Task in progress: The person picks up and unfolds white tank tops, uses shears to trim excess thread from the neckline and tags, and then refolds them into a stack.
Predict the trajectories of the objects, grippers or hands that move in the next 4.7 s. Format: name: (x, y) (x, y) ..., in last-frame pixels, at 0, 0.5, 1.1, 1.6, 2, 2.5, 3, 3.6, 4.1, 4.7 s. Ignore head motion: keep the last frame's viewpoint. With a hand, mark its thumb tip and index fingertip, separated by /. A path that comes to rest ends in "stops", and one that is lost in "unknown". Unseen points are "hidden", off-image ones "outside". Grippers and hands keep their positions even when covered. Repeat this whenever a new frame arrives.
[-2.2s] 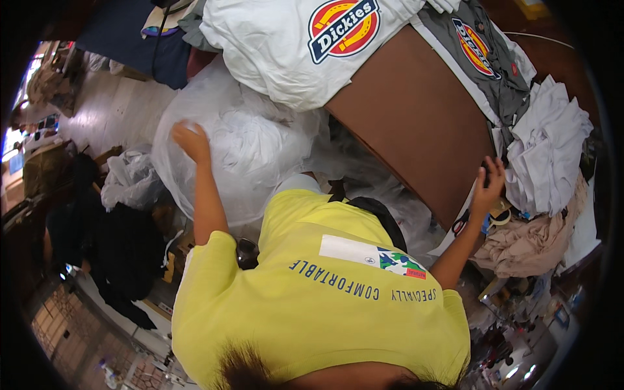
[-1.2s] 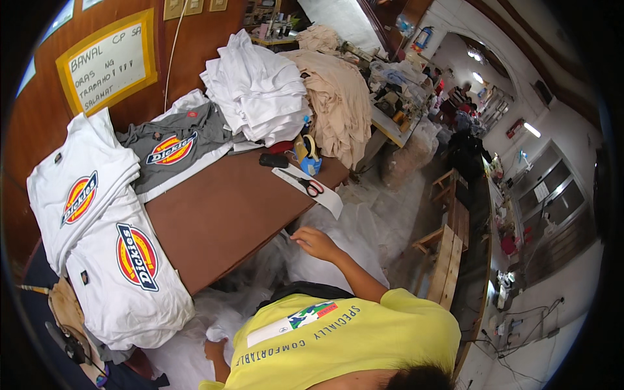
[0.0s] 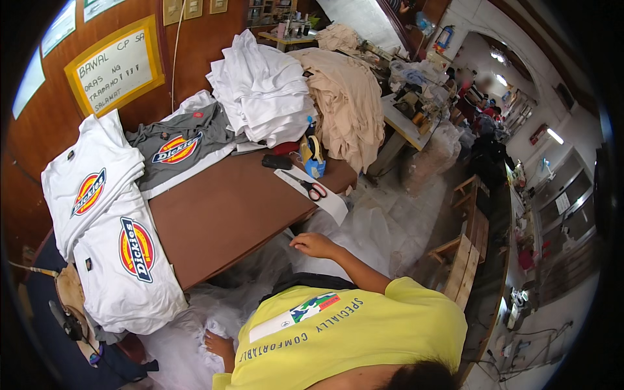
bundle of white tank tops: (215, 331) (214, 331) (211, 333) (226, 336) (220, 341) (224, 349) (214, 356) (166, 272) (212, 224) (213, 210)
large clear plastic bag: (195, 341) (195, 341) (188, 343) (178, 337) stops
left hand: (229, 335)/(216, 333) (221, 349)/(214, 347) (173, 350)/(159, 353) (228, 352)/(218, 369) (226, 354)/(212, 376) (252, 349)/(243, 351) (244, 369)/(238, 370) (164, 375)/(162, 376) (175, 283)/(171, 282) (197, 250)/(200, 249)
right hand: (297, 248)/(293, 245) (295, 256)/(292, 254) (280, 254)/(277, 252) (285, 249)/(281, 248) (260, 274)/(255, 272) (255, 327)/(228, 322) (251, 345)/(240, 345) (166, 251)/(147, 229) (234, 170)/(241, 150) (262, 212)/(270, 208)

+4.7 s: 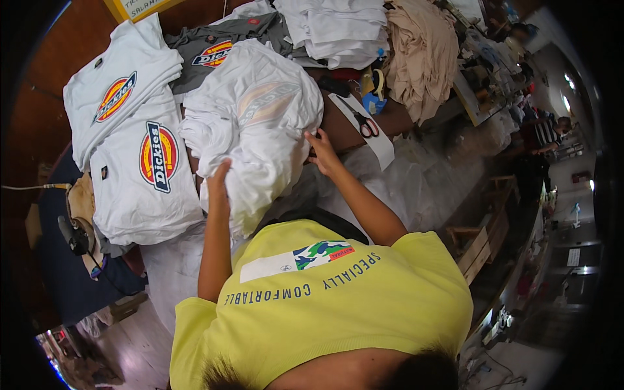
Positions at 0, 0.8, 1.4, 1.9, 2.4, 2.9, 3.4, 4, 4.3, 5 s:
bundle of white tank tops: (253, 122) (259, 145) (262, 147) (261, 141) (278, 132) (269, 140) (261, 144) (264, 143) (263, 143) (260, 137)
left hand: (227, 163)/(231, 162) (213, 212)/(210, 199) (188, 181)/(192, 177) (189, 134)/(180, 134) (277, 182)/(291, 163) (282, 184)/(293, 172) (173, 156)/(165, 167) (277, 184)/(285, 159) (265, 174)/(270, 150) (279, 195)/(272, 169)
right hand: (308, 135)/(316, 133) (328, 138)/(337, 130) (277, 149)/(285, 125) (284, 146)/(281, 129) (309, 116)/(304, 107) (262, 79)/(262, 75) (258, 84)/(246, 73) (248, 95)/(235, 91) (251, 100)/(238, 96) (274, 95)/(277, 72)

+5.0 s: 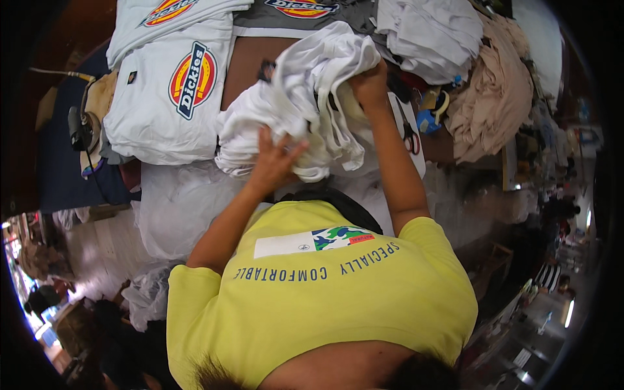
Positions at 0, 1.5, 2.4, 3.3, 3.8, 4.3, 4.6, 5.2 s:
bundle of white tank tops: (302, 102) (370, 242) (406, 277) (317, 86) (317, 88) (296, 89) (299, 82) (301, 90)
left hand: (297, 167)/(301, 140) (346, 273)/(362, 274) (341, 233)/(361, 235) (280, 104)/(268, 80) (247, 114)/(233, 99) (279, 105)/(283, 86) (296, 102)/(291, 82) (278, 70)/(279, 62)
right hand: (335, 68)/(348, 46) (414, 316)/(419, 324) (431, 311)/(446, 302) (335, 94)/(346, 75) (391, 124)/(403, 120) (335, 126)/(352, 109) (305, 137)/(312, 117) (352, 100)/(361, 90)

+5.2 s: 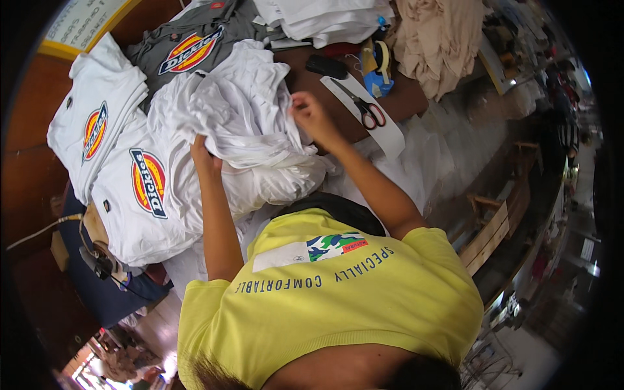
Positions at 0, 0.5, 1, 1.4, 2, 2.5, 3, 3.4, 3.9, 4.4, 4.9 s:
bundle of white tank tops: (239, 132) (226, 146) (225, 162) (200, 207) (198, 282) (166, 273) (228, 128) (224, 130) (238, 141) (237, 136) (242, 132)
left hand: (206, 130)/(204, 119) (184, 164)/(190, 153) (187, 184)/(186, 171) (184, 271)/(171, 252) (217, 378)/(201, 366) (131, 264)/(119, 232) (233, 161)/(201, 156) (222, 189)/(195, 195) (205, 228)/(194, 222) (210, 180)/(191, 172) (164, 120)/(155, 111)
right hand: (285, 116)/(290, 98) (198, 145)/(186, 126) (285, 132)/(283, 120) (270, 88)/(263, 87) (148, 273)/(130, 246) (133, 206)/(132, 221) (315, 116)/(312, 111) (263, 147)/(265, 136) (342, 141)/(346, 119) (296, 120)/(292, 96) (261, 50)/(261, 41)

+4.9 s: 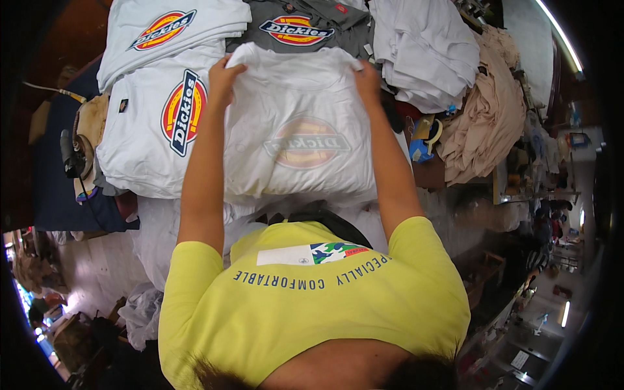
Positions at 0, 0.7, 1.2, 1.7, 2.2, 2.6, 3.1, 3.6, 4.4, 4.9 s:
left hand: (243, 69)/(236, 55) (238, 51)/(235, 45) (260, 103)/(266, 89) (270, 89)/(268, 71) (209, 157)/(221, 139) (247, 99)/(243, 83) (247, 98)/(249, 80) (220, 121)/(222, 100) (239, 64)/(243, 50) (288, 97)/(281, 86)
right hand: (351, 70)/(354, 64) (367, 60)/(368, 61) (373, 74)/(379, 66) (362, 86)/(363, 73) (403, 128)/(399, 121) (340, 105)/(344, 93) (299, 150)/(289, 146) (352, 161)/(341, 145) (283, 181)/(281, 176) (291, 179)/(284, 175)

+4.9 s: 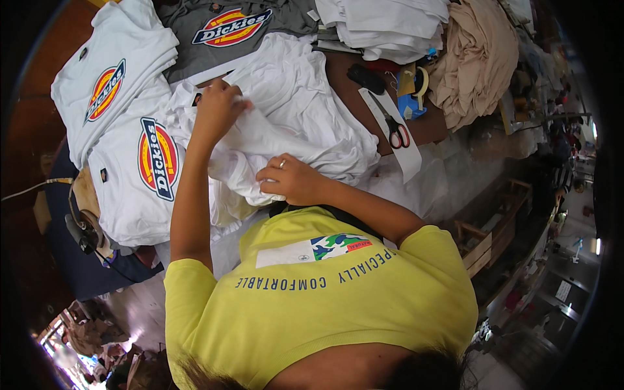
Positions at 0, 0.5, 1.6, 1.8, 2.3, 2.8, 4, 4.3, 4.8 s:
bundle of white tank tops: (273, 127) (267, 136) (267, 110) (269, 108) (267, 124) (267, 133) (308, 214) (292, 236) (270, 125)
left hand: (245, 105)/(235, 97) (237, 192)/(237, 176) (242, 161)/(265, 147) (217, 82)/(213, 64) (212, 112)/(179, 111) (204, 105)/(198, 108) (236, 237)/(224, 215) (175, 246)/(158, 214) (221, 110)/(196, 101)
right hand: (277, 190)/(268, 188) (277, 211)/(276, 207) (278, 145)/(276, 126) (310, 78)/(316, 65) (310, 41)/(319, 36) (285, 73)/(284, 68) (386, 205)/(401, 175) (416, 184)/(415, 140) (299, 91)/(306, 67)

